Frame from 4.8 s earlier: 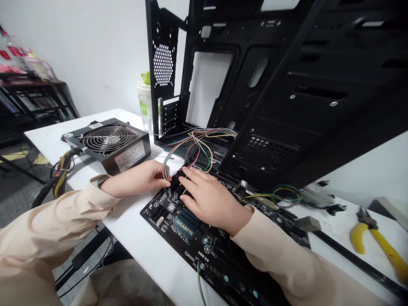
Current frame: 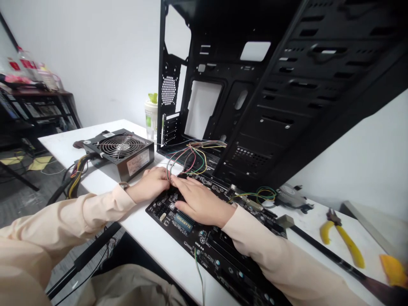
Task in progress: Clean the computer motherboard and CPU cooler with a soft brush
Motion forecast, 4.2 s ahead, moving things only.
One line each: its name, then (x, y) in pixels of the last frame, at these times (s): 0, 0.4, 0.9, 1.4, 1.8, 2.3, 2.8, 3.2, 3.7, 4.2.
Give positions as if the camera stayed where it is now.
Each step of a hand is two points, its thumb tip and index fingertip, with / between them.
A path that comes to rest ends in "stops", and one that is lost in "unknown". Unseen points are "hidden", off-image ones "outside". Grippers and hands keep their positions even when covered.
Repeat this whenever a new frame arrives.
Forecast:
blue and white connector wire: (178, 144) (178, 144) (176, 152) (174, 142) (175, 138) (172, 152) (166, 158) stops

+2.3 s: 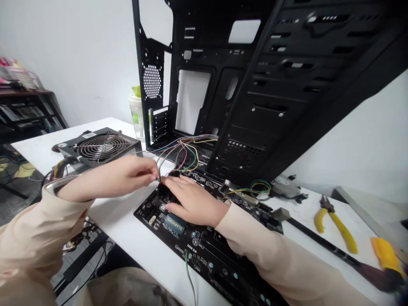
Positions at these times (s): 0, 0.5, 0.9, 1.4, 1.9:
left hand: (156, 175)/(152, 181) (141, 187)/(139, 195) (141, 186)/(139, 197) (142, 186)/(142, 198) (145, 189)/(145, 199)

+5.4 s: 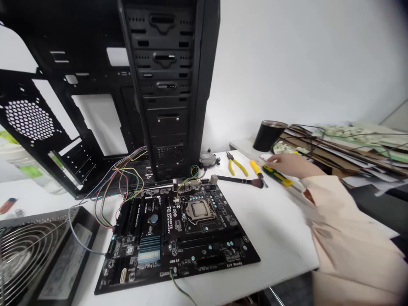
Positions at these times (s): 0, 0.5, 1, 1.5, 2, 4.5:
green and yellow screwdriver: hidden hidden outside outside outside (13, 155)

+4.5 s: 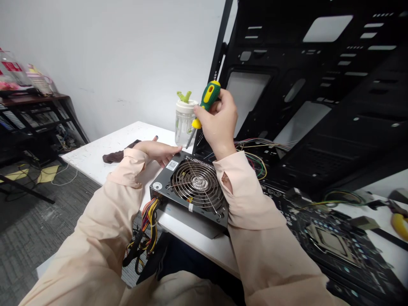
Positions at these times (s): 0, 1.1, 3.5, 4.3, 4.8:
green and yellow screwdriver: (205, 105) (202, 108) (197, 108) (196, 110) (194, 112)
right hand: (196, 106)/(205, 94) (193, 108)/(202, 97) (192, 111)/(197, 99) (188, 115)/(195, 97) (183, 118)/(195, 99)

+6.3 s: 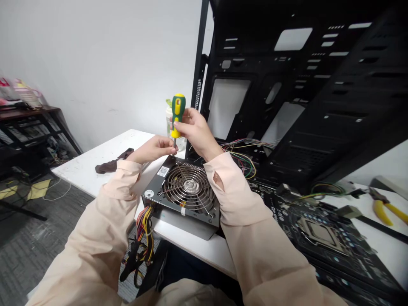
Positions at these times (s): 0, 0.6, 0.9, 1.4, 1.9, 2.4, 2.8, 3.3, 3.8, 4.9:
right hand: (171, 123)/(177, 115) (170, 127)/(178, 115) (167, 130)/(172, 118) (169, 128)/(172, 120) (171, 127)/(170, 117) (171, 125)/(172, 116) (167, 131)/(173, 121) (170, 129)/(175, 116) (172, 130)/(172, 118) (168, 132)/(171, 122)

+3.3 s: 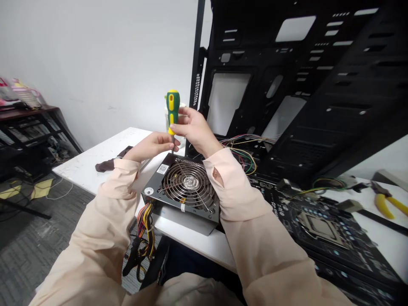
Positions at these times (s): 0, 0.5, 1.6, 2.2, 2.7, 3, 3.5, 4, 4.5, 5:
green and yellow screwdriver: (173, 115) (180, 116) (173, 114) (165, 118) (163, 116) (164, 116) (170, 116) (172, 116) stops
left hand: (179, 148)/(178, 148) (181, 149)/(179, 151) (179, 150)/(170, 153) (178, 151)/(174, 153) stops
right hand: (169, 126)/(174, 113) (170, 127)/(170, 115) (166, 129)/(170, 119) (166, 131)/(160, 117) (166, 130)/(163, 116) (166, 130)/(161, 115) (166, 131)/(164, 119) (166, 133)/(168, 123) stops

